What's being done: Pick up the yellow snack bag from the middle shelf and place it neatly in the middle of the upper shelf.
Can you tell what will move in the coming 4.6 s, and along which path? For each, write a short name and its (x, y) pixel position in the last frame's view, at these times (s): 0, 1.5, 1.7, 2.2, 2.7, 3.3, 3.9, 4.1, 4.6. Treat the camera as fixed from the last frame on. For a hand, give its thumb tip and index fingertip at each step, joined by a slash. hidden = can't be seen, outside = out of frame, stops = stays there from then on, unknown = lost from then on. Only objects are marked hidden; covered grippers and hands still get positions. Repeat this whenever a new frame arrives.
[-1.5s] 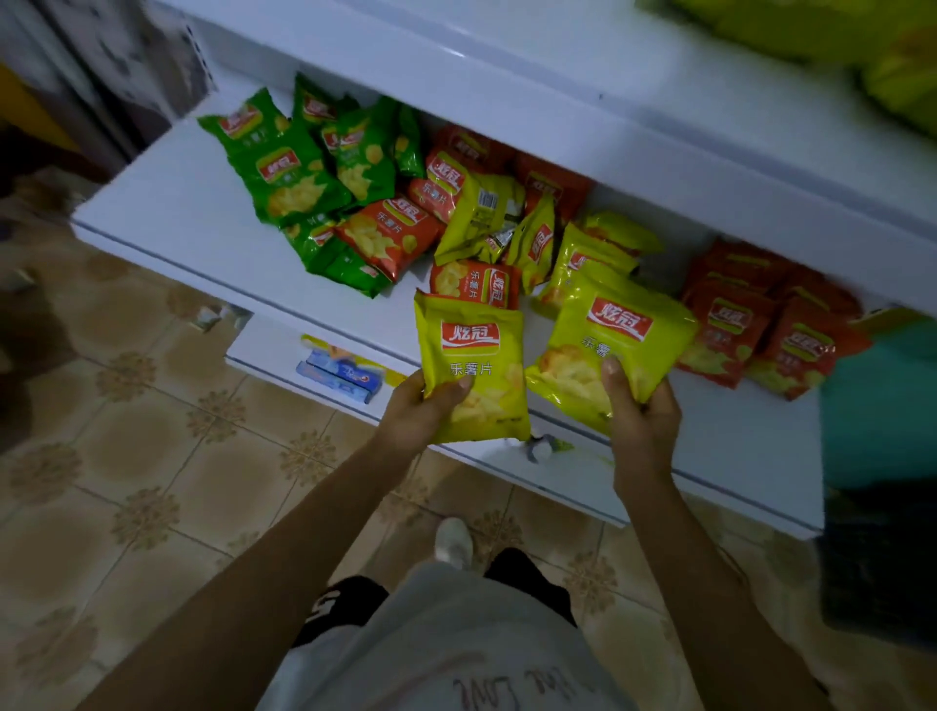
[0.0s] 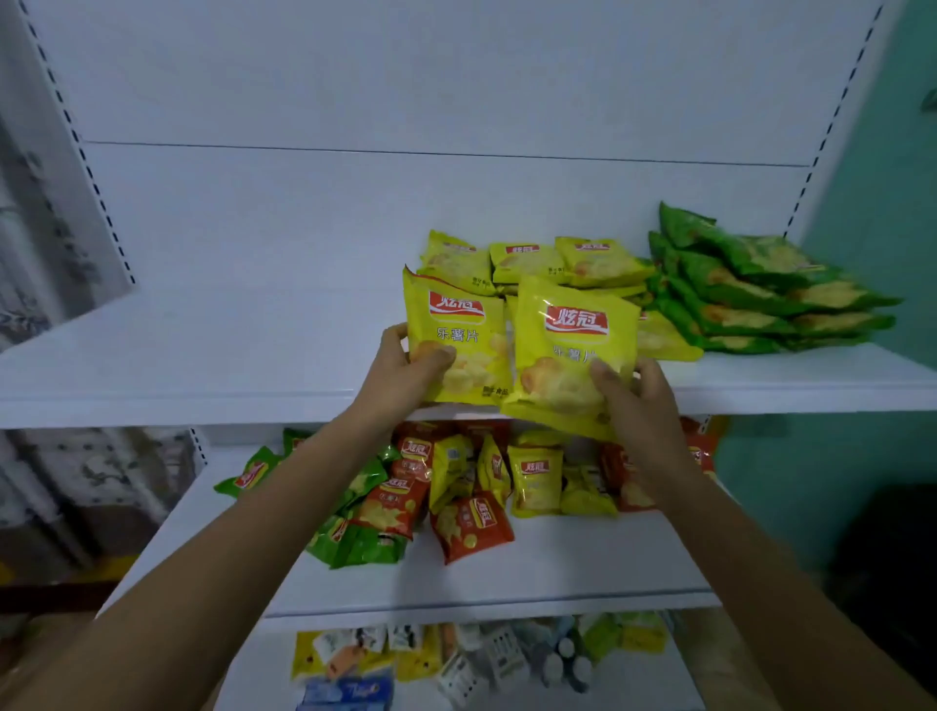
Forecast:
yellow snack bag: (458, 342) (486, 346) stops
yellow snack bag: (572, 356) (462, 328) (457, 329) (474, 308) stops
left hand: (450, 342)/(425, 326) (494, 346)/(447, 289) (491, 330)/(444, 281) (490, 353)/(462, 298) (425, 572)/(426, 528) (529, 527)/(500, 513) (536, 564)/(514, 548) (514, 538)/(496, 531) (522, 556)/(514, 545)
right hand: (597, 355)/(603, 351) (470, 306)/(464, 289) (469, 305)/(465, 286) (497, 323)/(497, 292) (512, 483)/(511, 451) (565, 485)/(558, 464) (547, 523)/(544, 500) (534, 484)/(555, 462) (541, 479)/(546, 470)

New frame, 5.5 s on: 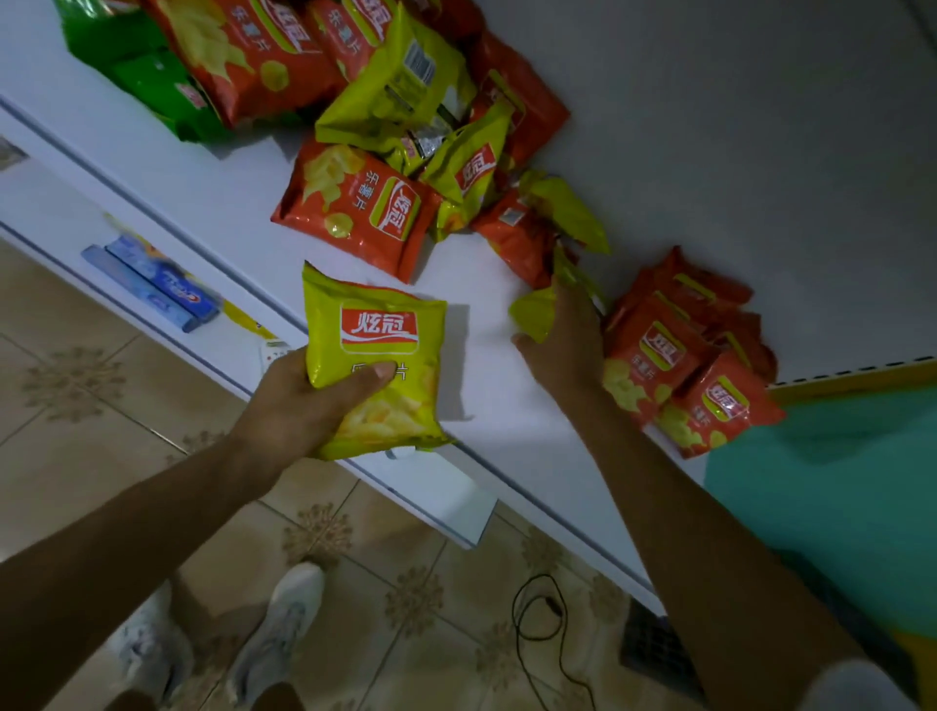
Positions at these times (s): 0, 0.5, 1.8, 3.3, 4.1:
yellow snack bag: (376, 365) (404, 386) hidden hidden hidden
yellow snack bag: (549, 301) (532, 342) hidden hidden hidden
left hand: (386, 362)/(381, 349) (403, 378)/(394, 363) unknown
right hand: (513, 337)/(556, 282) (549, 302)/(545, 295) unknown

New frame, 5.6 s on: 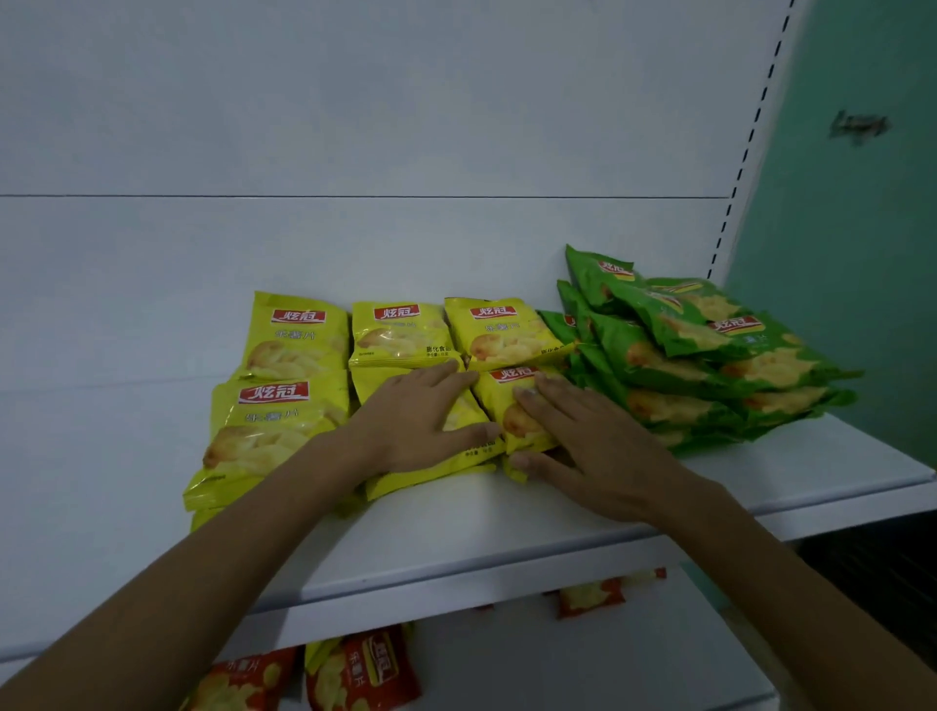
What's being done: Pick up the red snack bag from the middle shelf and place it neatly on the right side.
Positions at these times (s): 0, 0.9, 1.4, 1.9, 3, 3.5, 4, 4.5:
yellow snack bag: (521, 406) (560, 425) stops
yellow snack bag: (420, 428) (430, 451) stops
red snack bag: (360, 671) (360, 671) (360, 671) (359, 674) outside outside outside outside
red snack bag: (461, 607) (461, 607) (461, 607) (461, 607) (461, 607) (458, 586) outside outside
left hand: (494, 427)/(479, 365) outside/(461, 692) outside outside outside outside outside outside
right hand: (525, 455)/(515, 381) outside outside (381, 669)/(409, 654) (433, 665)/(433, 653) (469, 588)/(464, 562) outside outside

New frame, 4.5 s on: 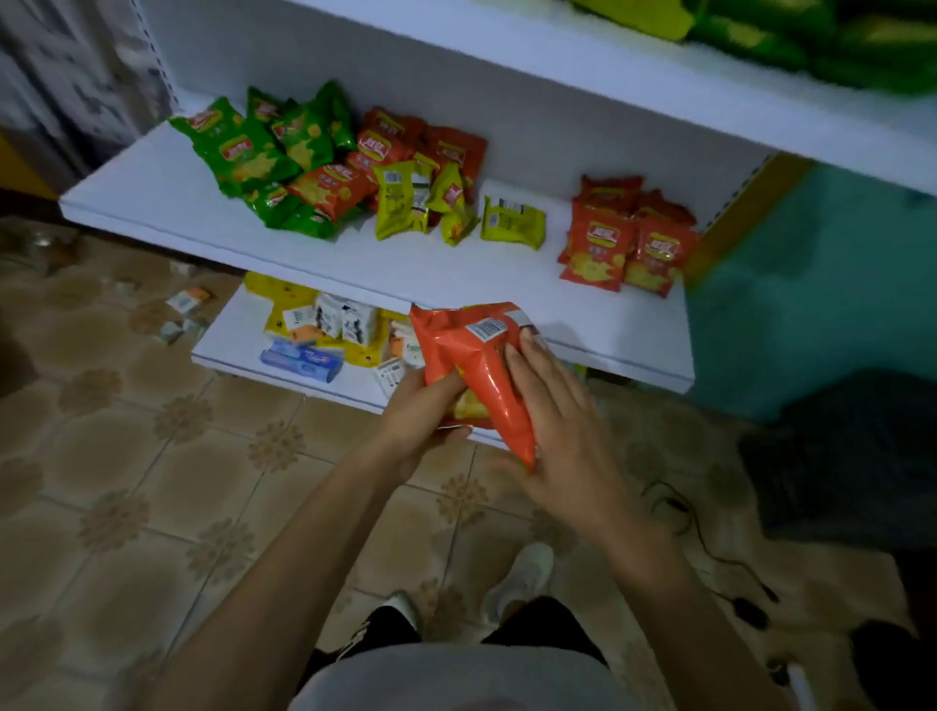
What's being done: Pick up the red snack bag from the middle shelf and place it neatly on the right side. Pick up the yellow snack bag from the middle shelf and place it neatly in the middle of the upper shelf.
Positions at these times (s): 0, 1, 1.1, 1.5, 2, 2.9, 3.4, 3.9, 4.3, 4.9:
red snack bag: (436, 340) (783, 417) (814, 425) (778, 394) (655, 300) (598, 261) (593, 279) (597, 273) stops
red snack bag: (490, 367) (871, 532) (894, 532) (858, 476) (705, 342) (657, 275) (654, 281) (649, 284) (658, 281) (658, 278)
left hand: (478, 365)/(481, 372) (845, 509)/(822, 436) (905, 512)/(853, 445) (832, 491)/(823, 425) (685, 322)/(666, 314) (597, 254)/(581, 255) (584, 251)/(556, 246) (629, 298)/(593, 252) (636, 292)/(591, 252) (489, 303)/(452, 250)
right hand: (475, 459)/(510, 340) (921, 441)/(901, 470) outside/(904, 464) (925, 393)/(858, 412) (738, 345)/(722, 332) (667, 285)/(674, 273) (663, 283)/(671, 273) (664, 283)/(672, 275) (673, 281)/(693, 262) (522, 292)/(528, 265)

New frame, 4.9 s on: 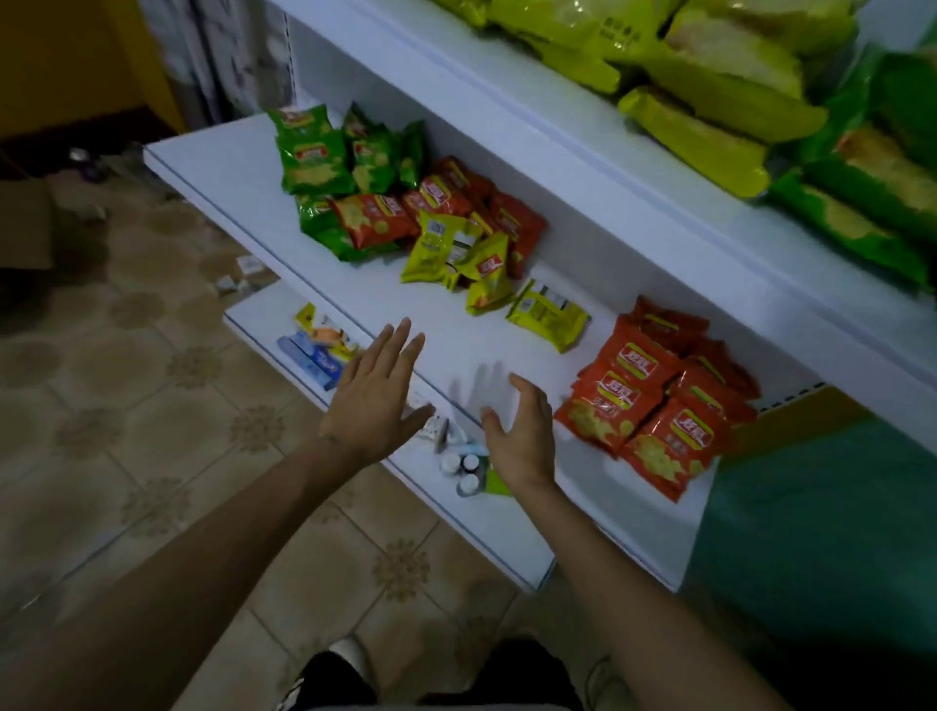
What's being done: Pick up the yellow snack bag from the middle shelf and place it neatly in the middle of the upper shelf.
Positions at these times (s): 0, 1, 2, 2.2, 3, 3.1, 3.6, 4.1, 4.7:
yellow snack bag: (549, 314) (503, 332) (389, 310) (374, 309) (299, 241) (297, 253) (288, 130) (353, 57) outside
yellow snack bag: (488, 270) (488, 270) (486, 269) (483, 276) (302, 198) (324, 214) (394, 224) (558, 173) outside
left hand: (435, 403)/(418, 329) (431, 363)/(425, 331) (355, 303)/(363, 311) (338, 298)/(354, 312) (256, 230)/(320, 269) (265, 223)/(331, 264) (247, 252)/(326, 182) outside outside
right hand: (487, 403)/(510, 374) (504, 353)/(511, 330) (469, 277)/(491, 274) (495, 278)/(498, 284) (243, 182)/(363, 172) (271, 184)/(404, 179) (390, 113)/outside (461, 117)/(667, 15) outside

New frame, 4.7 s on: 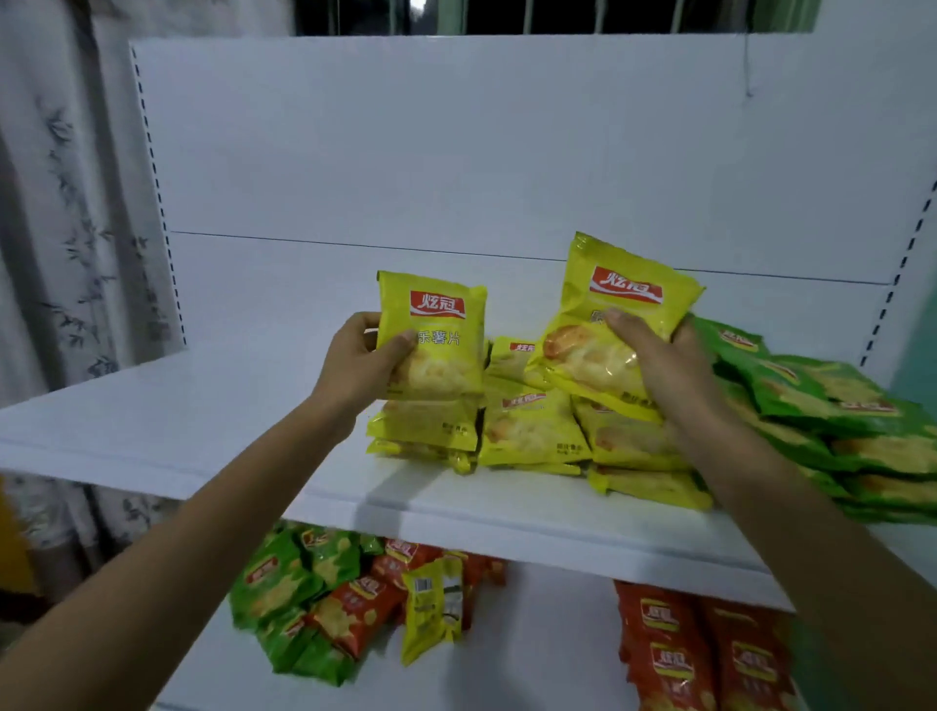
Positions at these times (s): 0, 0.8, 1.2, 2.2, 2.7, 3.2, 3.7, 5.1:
yellow snack bag: (432, 336) (462, 336) (464, 341) (459, 339) (459, 339) hidden hidden hidden
yellow snack bag: (615, 325) (536, 337) (516, 347) (534, 344) (534, 344) hidden hidden hidden
yellow snack bag: (433, 604) (433, 604) (433, 604) (433, 604) (433, 604) (433, 604) (428, 630) outside
left hand: (412, 329)/(400, 323) (436, 316)/(435, 295) (439, 314)/(448, 311) (375, 620)/(344, 556) outside (326, 705)/(316, 644) outside/(332, 663) outside
right hand: (609, 308)/(624, 305) (534, 312)/(560, 296) (491, 333)/(512, 314) (407, 593)/(392, 544) outside (428, 661)/(431, 609) (432, 637)/(418, 578) (326, 695)/outside

